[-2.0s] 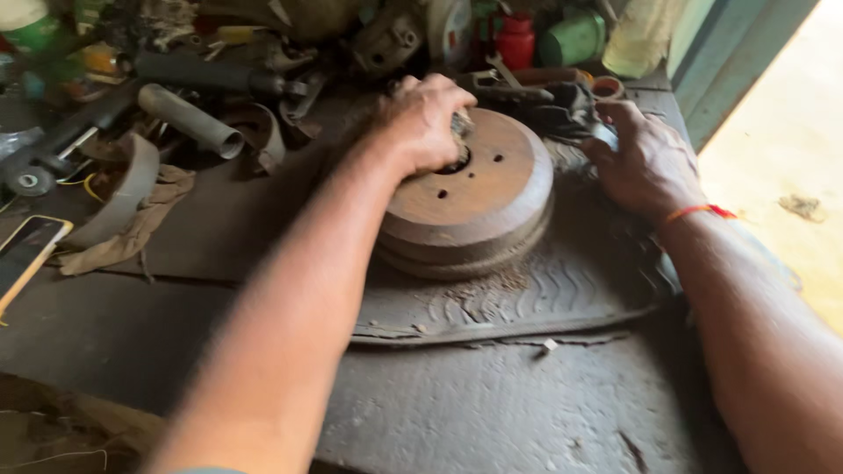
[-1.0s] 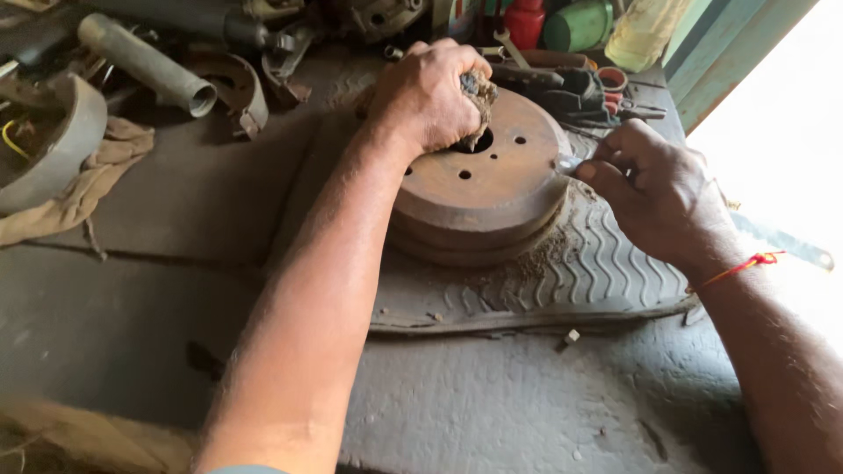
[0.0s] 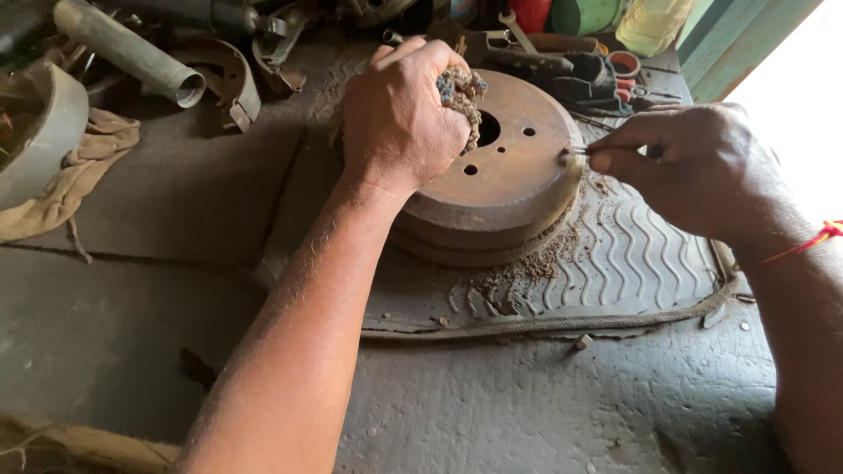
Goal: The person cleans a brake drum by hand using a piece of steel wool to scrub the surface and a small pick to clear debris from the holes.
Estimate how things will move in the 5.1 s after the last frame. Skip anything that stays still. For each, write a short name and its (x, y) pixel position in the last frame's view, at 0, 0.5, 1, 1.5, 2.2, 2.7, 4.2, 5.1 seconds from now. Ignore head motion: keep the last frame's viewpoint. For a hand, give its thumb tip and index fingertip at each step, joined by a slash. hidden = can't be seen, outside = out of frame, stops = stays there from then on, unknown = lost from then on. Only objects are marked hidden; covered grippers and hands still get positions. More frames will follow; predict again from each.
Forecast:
thin metal scraping blade (pick): (585, 151) (584, 144) (570, 170) (568, 172) (567, 158) (597, 143) (555, 162) (570, 145)
right hand: (593, 161)/(597, 155) (596, 162)/(605, 152) (586, 166)/(590, 157) (579, 159)/(588, 155) (584, 165)/(591, 162) (604, 152)/(613, 144) (577, 164)/(583, 157) (576, 143)/(600, 147)

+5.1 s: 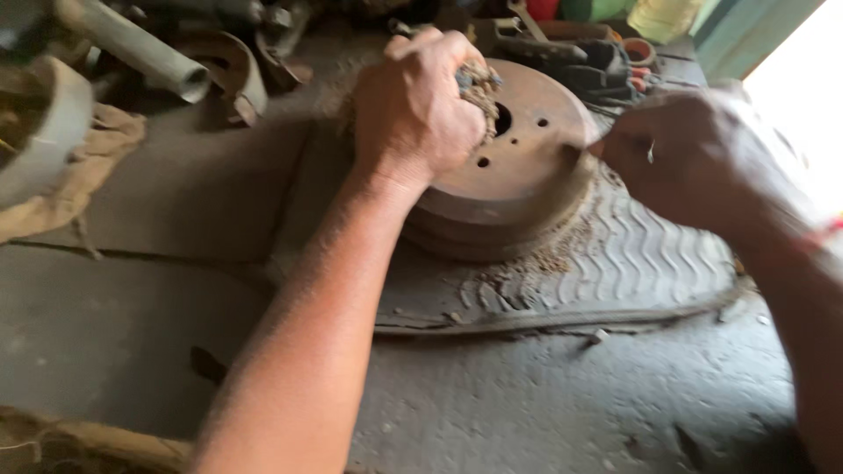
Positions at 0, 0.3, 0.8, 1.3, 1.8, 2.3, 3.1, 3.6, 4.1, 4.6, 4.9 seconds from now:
thin metal scraping blade (pick): (582, 150) (579, 128) (557, 156) (547, 157) (558, 154) (639, 107) (598, 157) (604, 142) (604, 142) (598, 145) (577, 138)
right hand: (588, 149)/(612, 152) (595, 146)/(610, 147) (575, 150)/(596, 154) (568, 158)/(587, 165) (570, 155)/(579, 152) (655, 114)/(649, 109) (594, 169)/(612, 155) (617, 150)/(617, 154) (616, 150)/(618, 140) (605, 148)/(613, 137) (590, 141)/(600, 134)

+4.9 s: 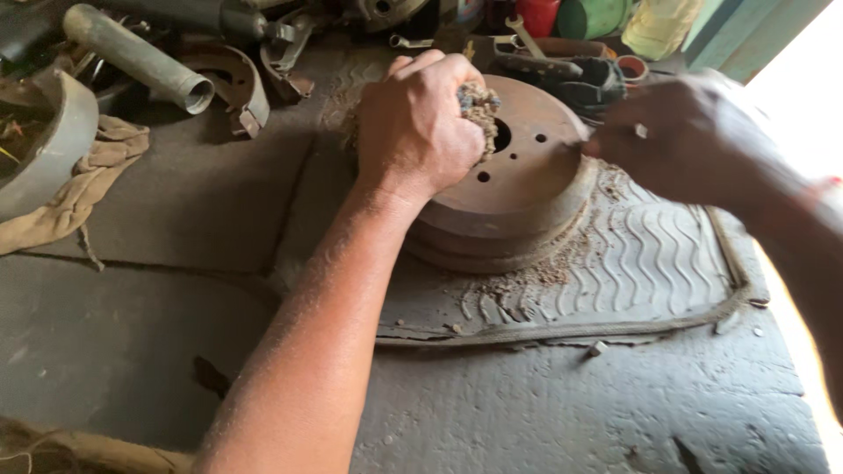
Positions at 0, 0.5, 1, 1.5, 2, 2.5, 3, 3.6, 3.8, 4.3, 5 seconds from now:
thin metal scraping blade (pick): (580, 145) (584, 133) (616, 151) (576, 146) (560, 146) (556, 139) (549, 147) (529, 162) (531, 144) (526, 151) (514, 126)
left hand: (461, 97)/(475, 88) (454, 104)/(470, 92) (457, 94)/(473, 86) (462, 102)/(479, 92) (448, 110)/(462, 97) (443, 91)/(454, 87) (453, 96)/(464, 82) (441, 95)/(456, 80) (449, 86)/(460, 84) (449, 96)/(462, 81) (441, 93)/(451, 85)
right hand: (592, 147)/(602, 141) (592, 139)/(603, 132) (615, 145)/(624, 141) (593, 149)/(605, 145) (558, 147)/(577, 143) (571, 140)/(585, 138) (558, 147)/(563, 131) (537, 153)/(542, 143) (541, 143)/(549, 133) (533, 150)/(543, 138) (523, 135)/(527, 119)

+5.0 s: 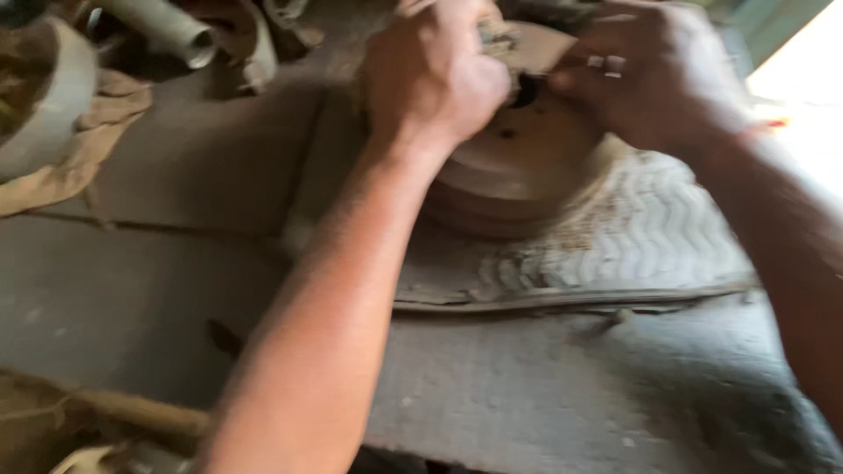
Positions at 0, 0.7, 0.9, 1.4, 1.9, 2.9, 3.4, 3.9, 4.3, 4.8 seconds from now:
dirty wad of steel wool: (497, 46) (502, 59) (494, 62) (488, 61) (495, 65) (500, 64) (498, 60) (496, 64) (496, 63) (486, 69)
thin metal scraping blade (pick): (544, 80) (570, 90) (569, 120) (586, 103) (583, 90) (574, 83) (570, 82) (588, 103) (606, 110) (585, 91)
left hand: (467, 41)/(478, 32) (482, 46)/(496, 37) (456, 54)/(474, 37) (453, 47)/(472, 44) (461, 55)/(481, 43) (470, 55)/(485, 41) (472, 50)/(484, 40) (467, 51)/(480, 44) (470, 53)/(488, 39) (464, 60)/(483, 45)
right hand: (553, 89)/(559, 72) (586, 98)/(595, 81) (578, 111)/(589, 101) (596, 105)/(607, 94) (587, 87)/(596, 78) (586, 86)/(592, 74) (578, 85)/(584, 73) (597, 109)/(601, 94) (617, 109)/(624, 93) (597, 95)/(609, 85)

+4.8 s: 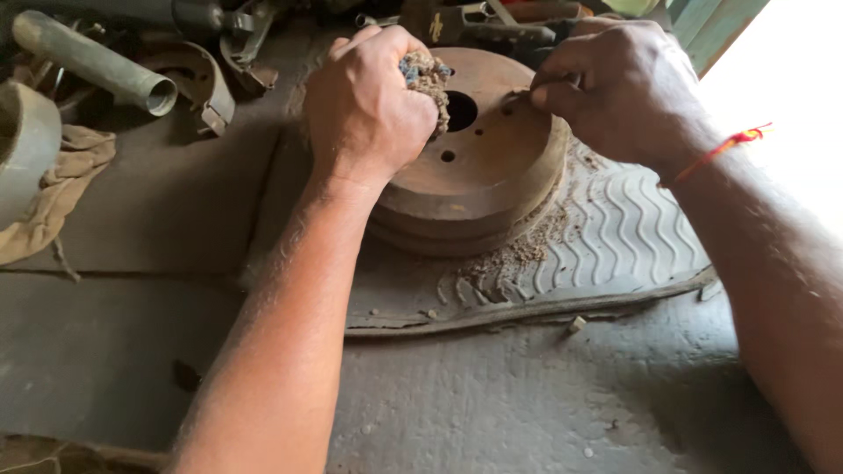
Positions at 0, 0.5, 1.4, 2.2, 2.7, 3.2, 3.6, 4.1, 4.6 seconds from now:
rusty brake drum: (457, 149) (457, 149) (457, 149) (471, 139) (465, 134) (479, 148) (472, 149) stops
dirty wad of steel wool: (425, 82) (422, 71) (511, 104) (374, 77) (316, 15) (440, 74) (441, 77) (450, 78) (455, 81)
thin metal scraping blade (pick): (527, 93) (513, 82) (587, 73) (595, 77) (600, 79) (608, 94) (616, 110) (578, 146) (583, 155)
left hand: (403, 76)/(420, 59) (389, 72)/(406, 55) (533, 147)/(556, 127) (456, 96)/(356, 70) (403, 92)/(390, 92) (431, 91)/(435, 42) (429, 97)/(427, 41) (428, 93)/(435, 41) (432, 96)/(440, 47)
right hand: (538, 96)/(549, 85) (514, 94)/(524, 77) (599, 81)/(609, 64) (559, 77)/(580, 68) (566, 85)/(587, 81) (621, 56)/(619, 46) (613, 135)/(608, 80) (593, 151)/(592, 141) (602, 148)/(599, 143)

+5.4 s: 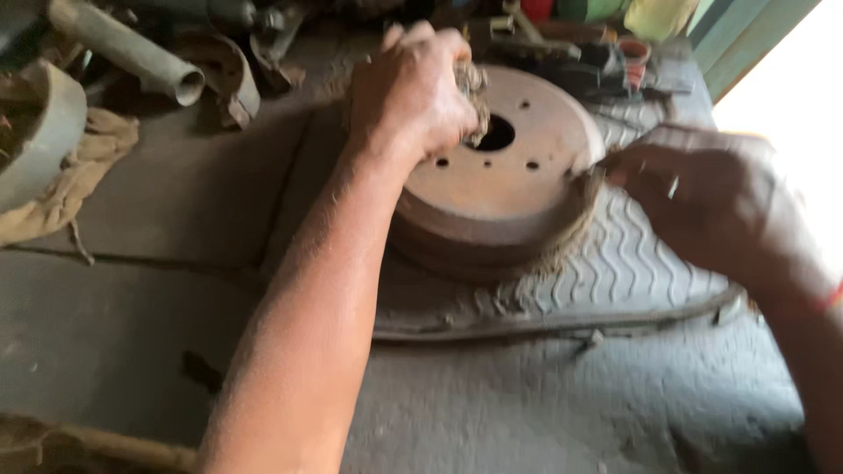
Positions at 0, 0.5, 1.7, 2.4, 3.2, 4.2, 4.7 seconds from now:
dirty wad of steel wool: (470, 95) (472, 94) (487, 99) (479, 87) (473, 101) (314, 169) (314, 169)
thin metal scraping blade (pick): (591, 172) (583, 176) (593, 146) (583, 129) (582, 138) (599, 138) (555, 146)
left hand: (462, 113)/(462, 60) (446, 110)/(458, 54) (451, 113)/(456, 76) (435, 87)/(441, 47) (441, 99)/(444, 53) (308, 65)/(309, 36) (462, 102)/(421, 58)
right hand: (611, 161)/(604, 157) (608, 171)/(596, 163) (606, 153)/(607, 148) (595, 141)/(595, 127) (592, 148)/(592, 131) (609, 142)/(609, 128) (576, 133)/(573, 127)

